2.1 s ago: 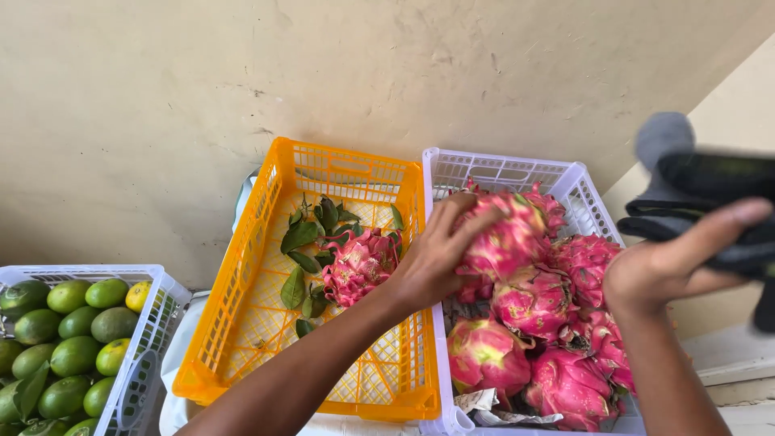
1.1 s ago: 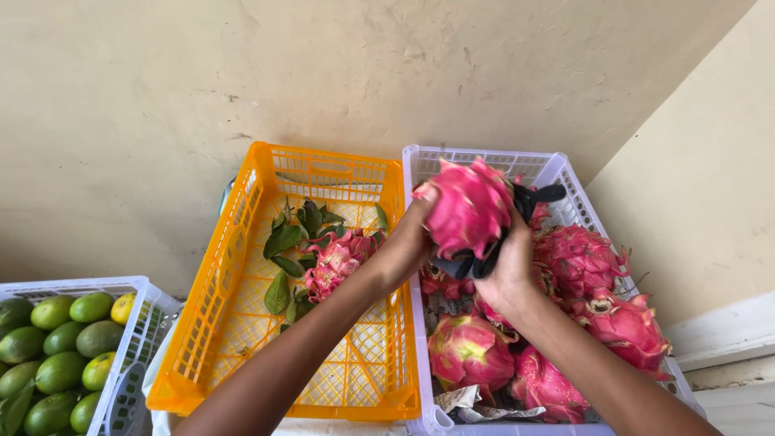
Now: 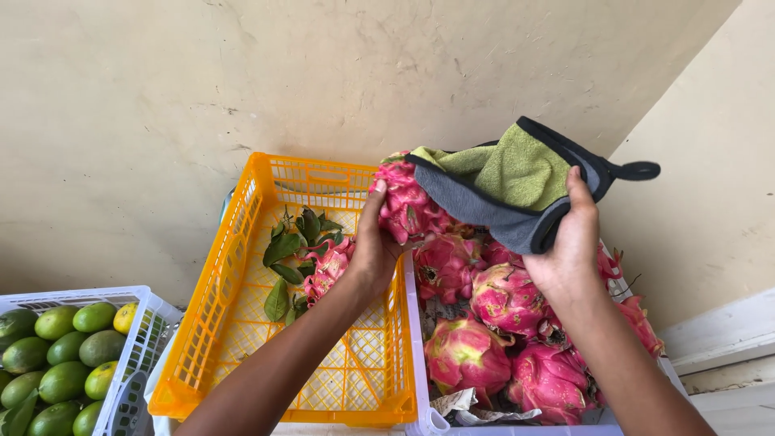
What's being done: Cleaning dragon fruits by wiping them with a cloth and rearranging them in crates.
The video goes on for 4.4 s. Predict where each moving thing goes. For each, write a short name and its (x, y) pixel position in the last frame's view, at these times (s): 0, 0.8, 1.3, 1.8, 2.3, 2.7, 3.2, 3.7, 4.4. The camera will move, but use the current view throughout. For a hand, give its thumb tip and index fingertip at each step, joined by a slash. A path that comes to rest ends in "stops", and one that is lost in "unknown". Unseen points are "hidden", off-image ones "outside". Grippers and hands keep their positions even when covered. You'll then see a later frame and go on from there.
pink dragon fruit: (408, 201) (399, 201) (429, 210) (404, 200) (405, 200) (409, 201) (415, 209) (400, 184) (408, 207)
gray and green cloth: (509, 184) (491, 199) (486, 220) (577, 144) (533, 197) (566, 148) (463, 194) (411, 214) (524, 176)
left hand: (382, 180)/(406, 192) (381, 198)/(387, 200) (440, 225)/(402, 190) (396, 201)/(382, 199) (396, 200)/(384, 199) (403, 200)/(389, 199) (400, 203)/(394, 204) (386, 195)/(396, 203) (374, 188)/(406, 196)
right hand: (569, 159)/(544, 158) (526, 178)/(528, 183) (463, 202)/(474, 176) (621, 136)/(612, 128) (539, 161)/(549, 184) (566, 161)/(568, 146) (482, 201)/(463, 176) (421, 257)/(383, 219) (543, 197)/(544, 194)

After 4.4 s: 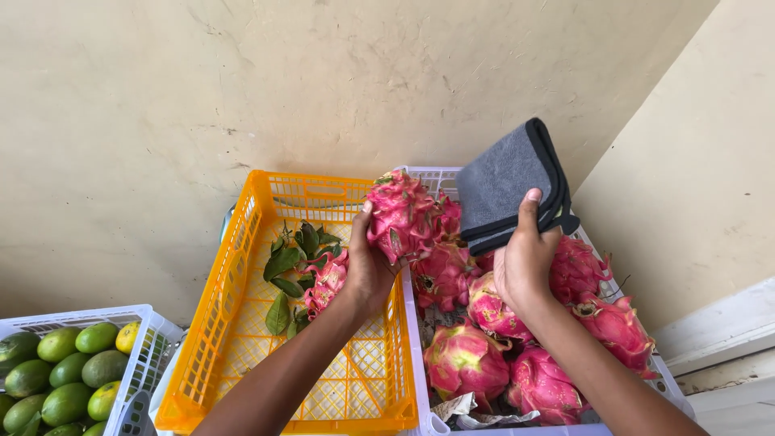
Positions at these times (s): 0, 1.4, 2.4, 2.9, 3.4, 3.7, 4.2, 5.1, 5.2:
pink dragon fruit: (401, 217) (442, 264) (415, 243) (429, 232) (404, 236) (410, 239) (410, 237) (419, 232) (415, 228)
gray and green cloth: (511, 184) (472, 208) (449, 209) (474, 203) (433, 216) (461, 215) (453, 217) (493, 200) (498, 201)
left hand: (367, 200)/(399, 206) (427, 278)/(438, 236) (391, 226)/(415, 223) (413, 226)/(417, 216) (385, 211)/(425, 239) (392, 217)/(425, 248) (394, 212)/(428, 246) (390, 215)/(425, 242) (382, 207)/(423, 236)
right hand: (530, 203)/(531, 200) (499, 195)/(470, 202) (450, 226)/(446, 192) (487, 201)/(486, 204) (440, 241)/(433, 203) (457, 226)/(453, 209) (460, 234)/(451, 211) (504, 198)/(501, 185) (508, 199)/(504, 190)

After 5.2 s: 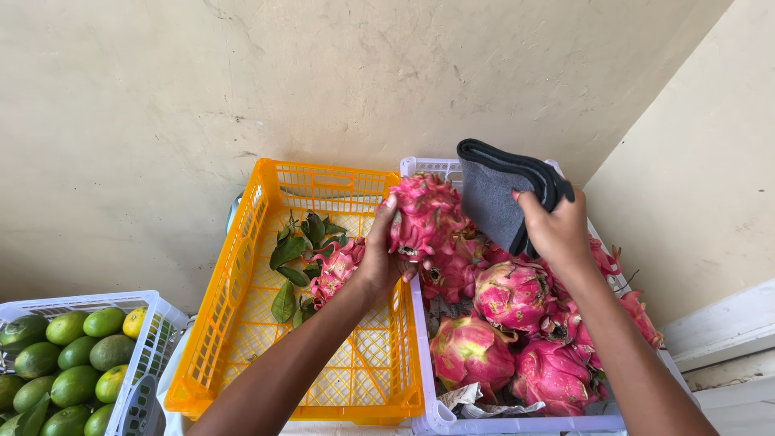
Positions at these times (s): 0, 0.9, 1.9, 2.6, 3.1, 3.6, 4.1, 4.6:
pink dragon fruit: (424, 218) (423, 236) (435, 206) (453, 217) (378, 165) (413, 217) (458, 267) (441, 253)
gray and green cloth: (509, 191) (445, 198) (478, 205) (468, 255) (480, 205) (447, 218) (538, 197) (516, 198)
left hand: (392, 195)/(431, 226) (414, 211)/(426, 219) (408, 209)/(445, 211) (456, 259)/(432, 183) (378, 185)/(360, 170) (436, 230)/(420, 189) (456, 304)/(458, 235) (431, 272)/(436, 216)
right hand: (519, 189)/(515, 180) (458, 227)/(440, 192) (463, 248)/(481, 191) (463, 224)/(452, 226) (494, 186)/(482, 187) (452, 246)/(434, 213) (551, 198)/(533, 188) (536, 169)/(532, 181)

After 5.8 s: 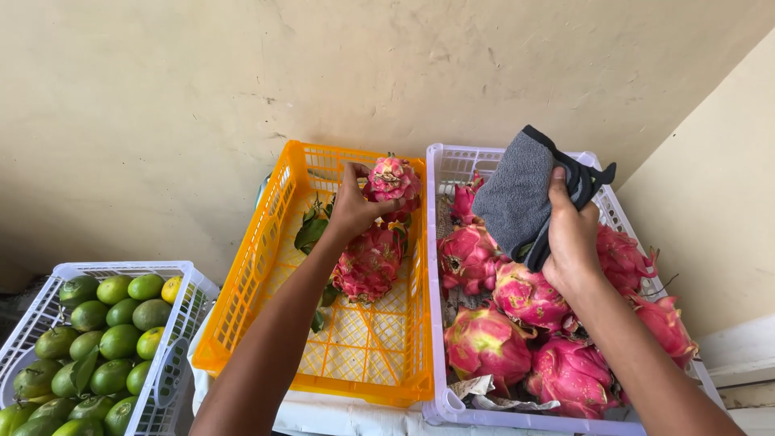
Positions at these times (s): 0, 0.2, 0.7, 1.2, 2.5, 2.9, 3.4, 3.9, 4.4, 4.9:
pink dragon fruit: (392, 187) (389, 201) stops
pink dragon fruit: (367, 262) (367, 262) (367, 262) (353, 265) (338, 191) (333, 194) (336, 189) (335, 166) (336, 191) (333, 199)
green leaf with twig: hidden hidden hidden hidden hidden hidden hidden hidden (327, 179) (291, 174)
left hand: (400, 204)/(368, 176) (398, 217)/(369, 183) (396, 222)/(356, 200) (376, 239)/(332, 250) (356, 225)/(317, 174) (343, 226)/(284, 182) (366, 207)/(308, 187) (334, 205)/(322, 150) (346, 191)/(353, 188) (317, 228)/(341, 173)

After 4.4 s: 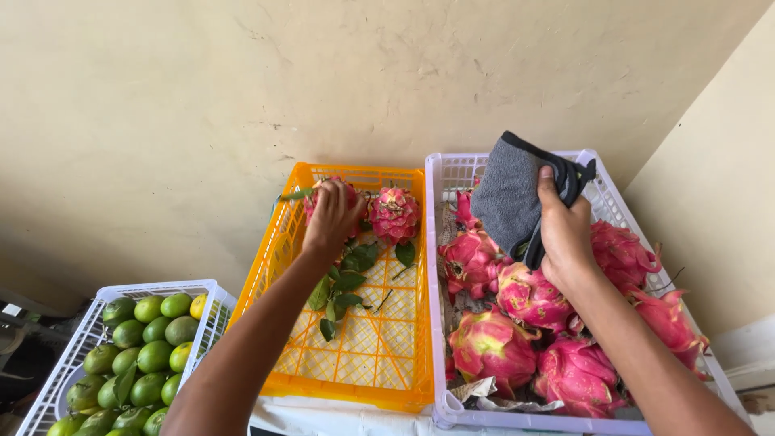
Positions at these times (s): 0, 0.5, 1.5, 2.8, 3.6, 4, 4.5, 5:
pink dragon fruit: (394, 214) (394, 214) (394, 214) (394, 214) (393, 215) (374, 220) stops
pink dragon fruit: (333, 203) (334, 211) (325, 215) (330, 226) (319, 221) (319, 221) (323, 226) (328, 225)
green leaf with twig: (297, 195) (274, 192) (340, 341) stops
left hand: (343, 202)/(349, 199) (321, 239)/(338, 186) (308, 246)/(317, 225) (336, 217)/(349, 185) (394, 244)/(407, 186) (389, 219)/(389, 193) (366, 230)/(349, 191) (362, 205)/(350, 192)
right hand: (533, 159)/(528, 178) (523, 162)/(522, 180) (516, 166)/(523, 185) stops

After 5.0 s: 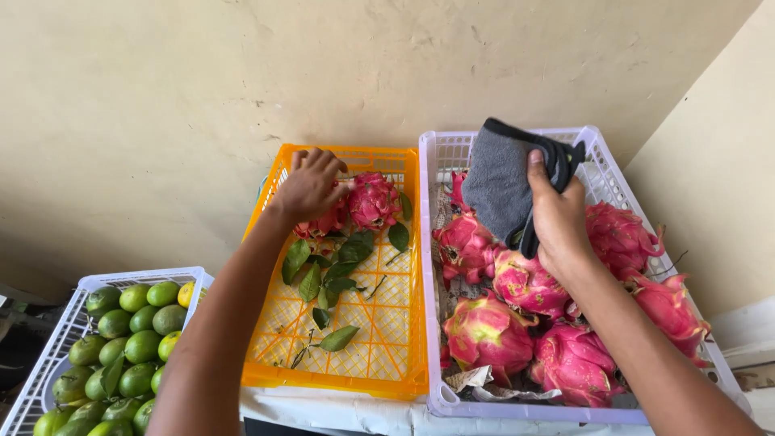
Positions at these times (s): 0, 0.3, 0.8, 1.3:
left hand: (355, 187)/(342, 174) (391, 238)/(377, 168) (370, 241)/(381, 184) (391, 225)/(379, 172)

